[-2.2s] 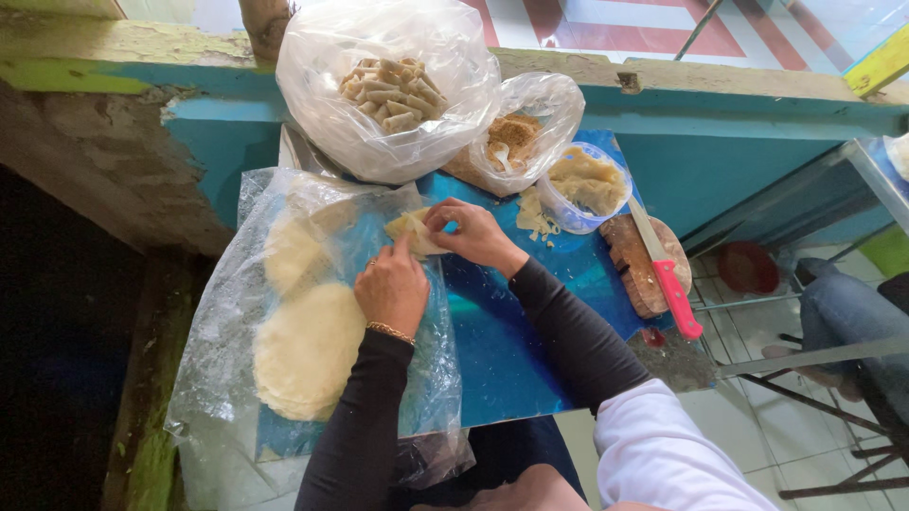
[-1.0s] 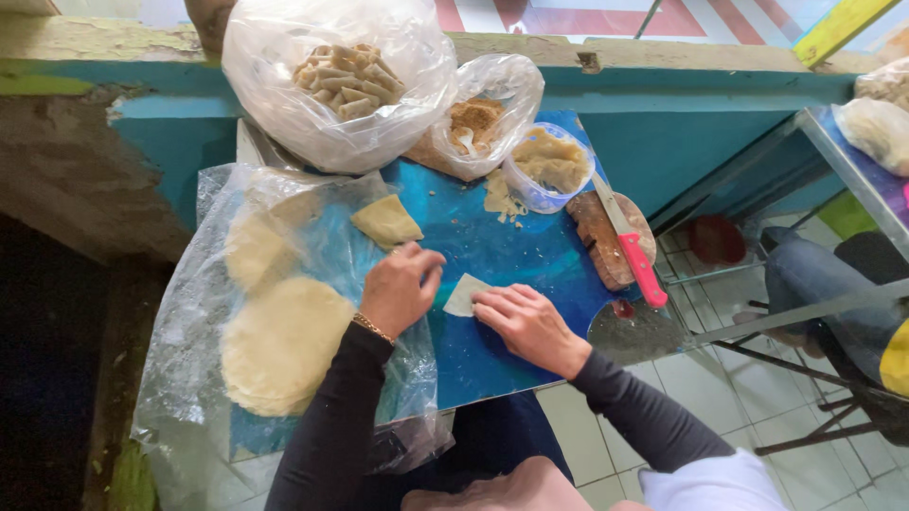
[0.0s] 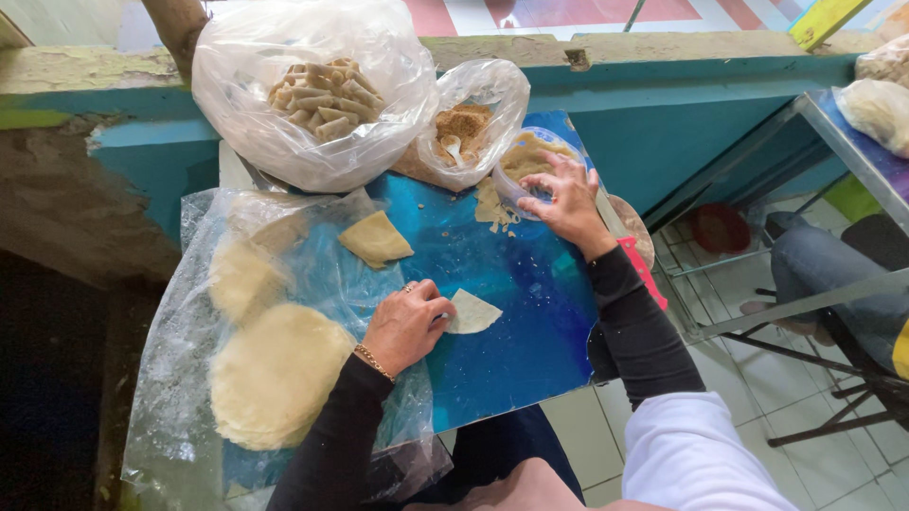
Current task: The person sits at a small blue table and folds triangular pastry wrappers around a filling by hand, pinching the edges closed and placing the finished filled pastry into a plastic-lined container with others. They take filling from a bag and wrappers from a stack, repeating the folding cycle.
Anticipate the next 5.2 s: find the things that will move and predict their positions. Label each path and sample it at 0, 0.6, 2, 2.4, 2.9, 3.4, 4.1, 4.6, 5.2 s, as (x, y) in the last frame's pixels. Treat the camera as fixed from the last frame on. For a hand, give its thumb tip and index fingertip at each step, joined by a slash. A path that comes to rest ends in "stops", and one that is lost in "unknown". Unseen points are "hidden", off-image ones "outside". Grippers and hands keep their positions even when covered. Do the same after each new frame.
small white plastic spoon: (453, 148) (453, 148) hidden hidden hidden (468, 135) hidden hidden hidden
right hand: (525, 208)/(526, 190) (497, 303)/(453, 289) (457, 152)/(472, 140) (471, 115)/(471, 110) (454, 139)/(463, 136) (477, 129)/(487, 129) (468, 130)/(473, 139) (489, 109)/(488, 109) (474, 105)/(472, 110)

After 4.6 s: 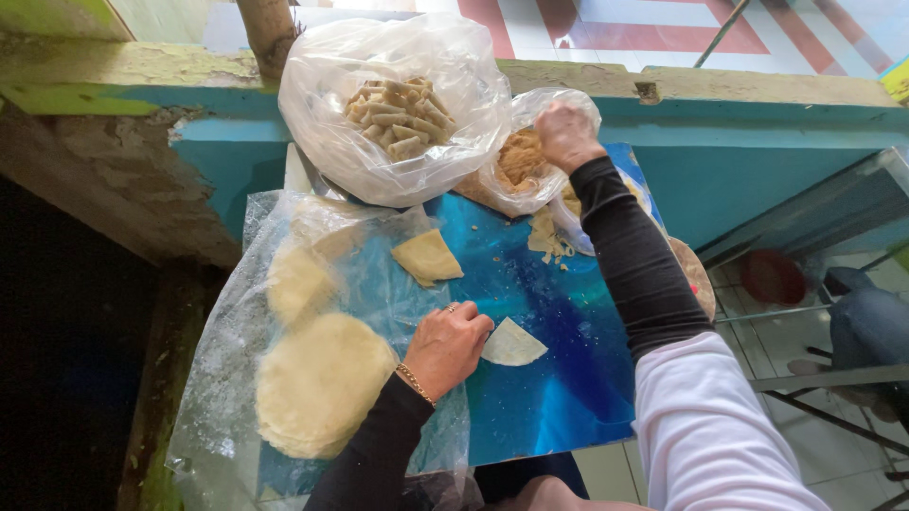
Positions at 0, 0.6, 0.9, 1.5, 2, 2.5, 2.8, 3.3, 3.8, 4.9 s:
small white plastic spoon: hidden hidden hidden (544, 161) (530, 313) (528, 332) (528, 334) (549, 203) hidden (544, 158)
left hand: (483, 334)/(483, 335) (482, 334)/(482, 333) (484, 336)/(484, 335) (480, 333)/(481, 329) (489, 330)/(498, 318) (494, 357)/(513, 339) (493, 363)/(507, 350) (490, 357)/(496, 339) (481, 352)/(473, 343) (495, 365)/(500, 343)
right hand: (549, 134)/(548, 133) (534, 129)/(531, 133) (550, 132)/(548, 138) (562, 150)/(554, 151) (559, 305)/(548, 299) (549, 329)/(538, 318) (553, 331)/(542, 318) (582, 207)/(569, 193) (530, 157)/(524, 130) (519, 372)/(520, 342)

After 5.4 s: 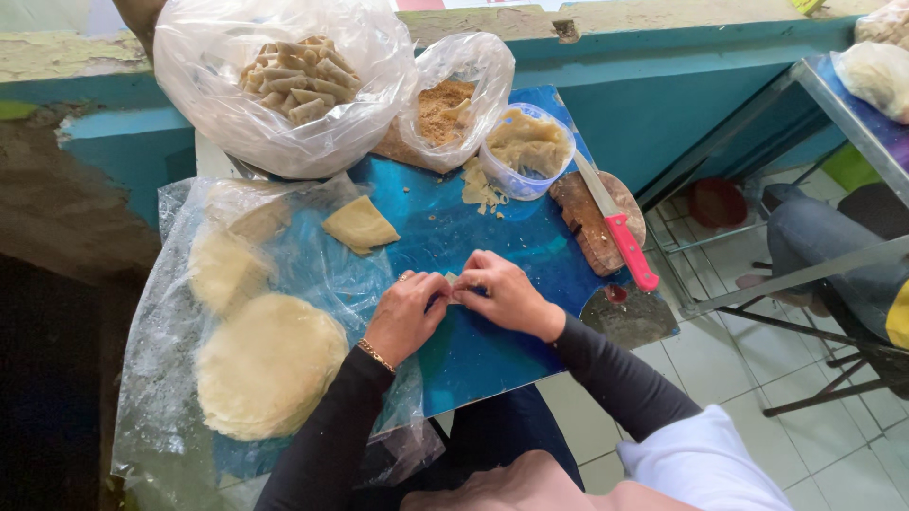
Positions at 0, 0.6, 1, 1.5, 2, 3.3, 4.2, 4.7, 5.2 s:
triangular pastry wrapper: (450, 290) (448, 287) (454, 284) (453, 282) (449, 275) (300, 49) stops
triangular pastry wrapper: hidden hidden hidden hidden hidden (363, 221) (369, 207) (369, 212) (458, 186)
left hand: (444, 300)/(441, 296) (444, 291)/(439, 285) (447, 292)/(444, 289) (446, 286)/(445, 284) (443, 273)/(444, 268) (423, 265)/(419, 266) (380, 249)/(368, 226) (369, 254)/(362, 228) (364, 253)/(360, 228)
right hand: (457, 298)/(458, 292) (456, 300)/(458, 292) (461, 292)/(459, 278) (459, 292)/(459, 280) (459, 286)/(453, 271) (377, 226)/(376, 218) (384, 208)/(378, 201) (379, 210)/(375, 203) (455, 183)/(450, 178)

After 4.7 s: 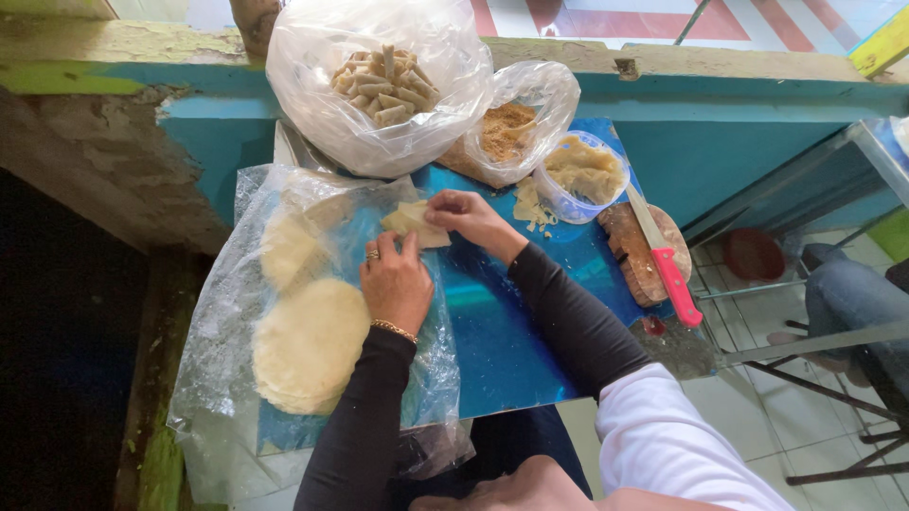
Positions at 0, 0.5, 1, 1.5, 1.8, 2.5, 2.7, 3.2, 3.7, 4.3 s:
triangular pastry wrapper: (419, 219) (508, 205) (510, 317) (572, 238) (572, 237) (513, 313) (507, 312) (498, 311) (516, 289) (522, 323)
left hand: (416, 258)/(413, 232) (412, 257)/(411, 233) (483, 315)/(485, 309) (483, 315)/(483, 311) (487, 304)/(485, 301) (512, 330)/(519, 275) (503, 308)/(511, 271) (491, 295)/(497, 291) (497, 297)/(499, 291) (497, 348)/(494, 342)
right hand: (429, 218)/(425, 211) (505, 201)/(501, 196) (528, 330)/(523, 312) (576, 257)/(576, 245) (584, 244)/(585, 240) (522, 308)/(522, 304) (508, 301)/(506, 289) (519, 307)/(511, 311) (536, 296)/(534, 285) (568, 318)/(554, 306)

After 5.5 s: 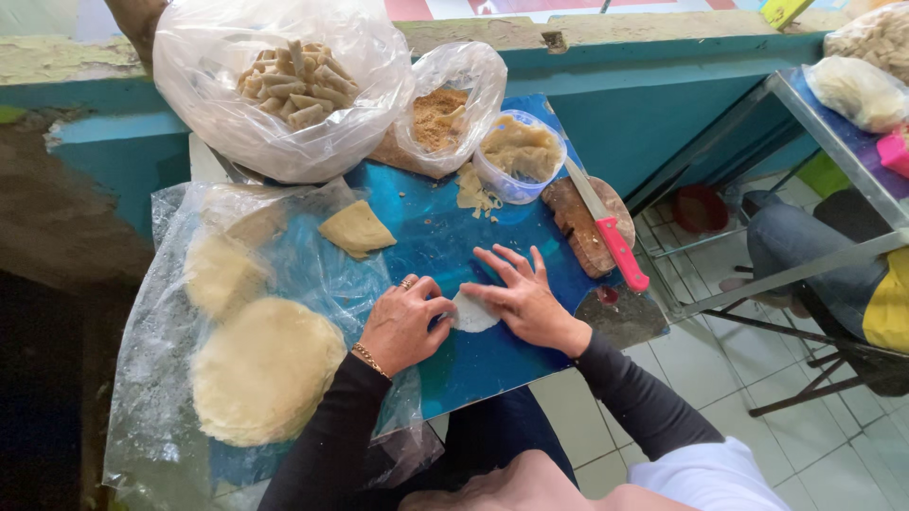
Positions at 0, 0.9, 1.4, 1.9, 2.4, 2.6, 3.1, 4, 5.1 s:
small white plastic spoon: (456, 114) (456, 114) (464, 113) (470, 112) (485, 285) (486, 296) (486, 298) (438, 127) (438, 127)
left hand: (447, 322)/(448, 316) (448, 321)/(447, 319) (452, 321)/(446, 320) (449, 310)/(444, 310) (453, 306)/(459, 288) (458, 327)/(472, 304) (457, 335)/(465, 315) (448, 317)/(442, 314) (461, 323)/(459, 311)
right hand: (486, 304)/(462, 292) (526, 196)/(519, 180) (466, 102)/(463, 102) (484, 103)/(487, 109) (512, 269)/(506, 270) (507, 285)/(503, 281) (509, 286)/(505, 280) (461, 164)/(451, 136) (482, 330)/(485, 306)

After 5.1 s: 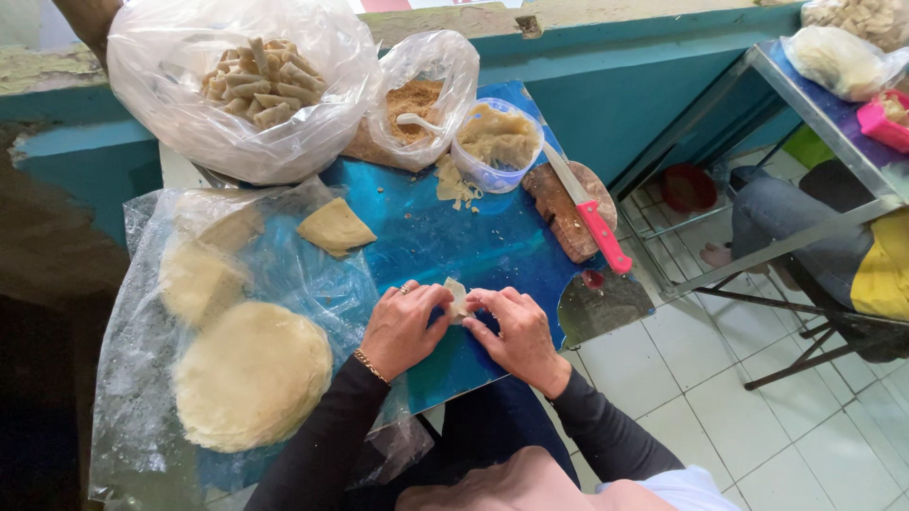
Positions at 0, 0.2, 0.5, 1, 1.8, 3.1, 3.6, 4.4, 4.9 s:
triangular pastry wrapper: (454, 299) (456, 300) (453, 293) (451, 292) (448, 290) (417, 181) hidden hidden hidden
triangular pastry wrapper: hidden hidden hidden hidden hidden (337, 226) (337, 226) (385, 184) (444, 283)
left hand: (447, 316)/(445, 304) (449, 325)/(447, 314) (447, 306)/(441, 305) (446, 298)/(438, 292) (447, 305)/(441, 294) (410, 266)/(413, 256) (412, 274)/(412, 270) (368, 259)/(361, 233) (423, 287)/(424, 282)
right hand: (468, 321)/(470, 298) (467, 330)/(468, 303) (460, 312)/(458, 301) (463, 309)/(458, 297) (458, 302)/(461, 294) (432, 184)/(423, 172) (340, 228)/(336, 208) (392, 172)/(386, 175) (474, 309)/(445, 291)

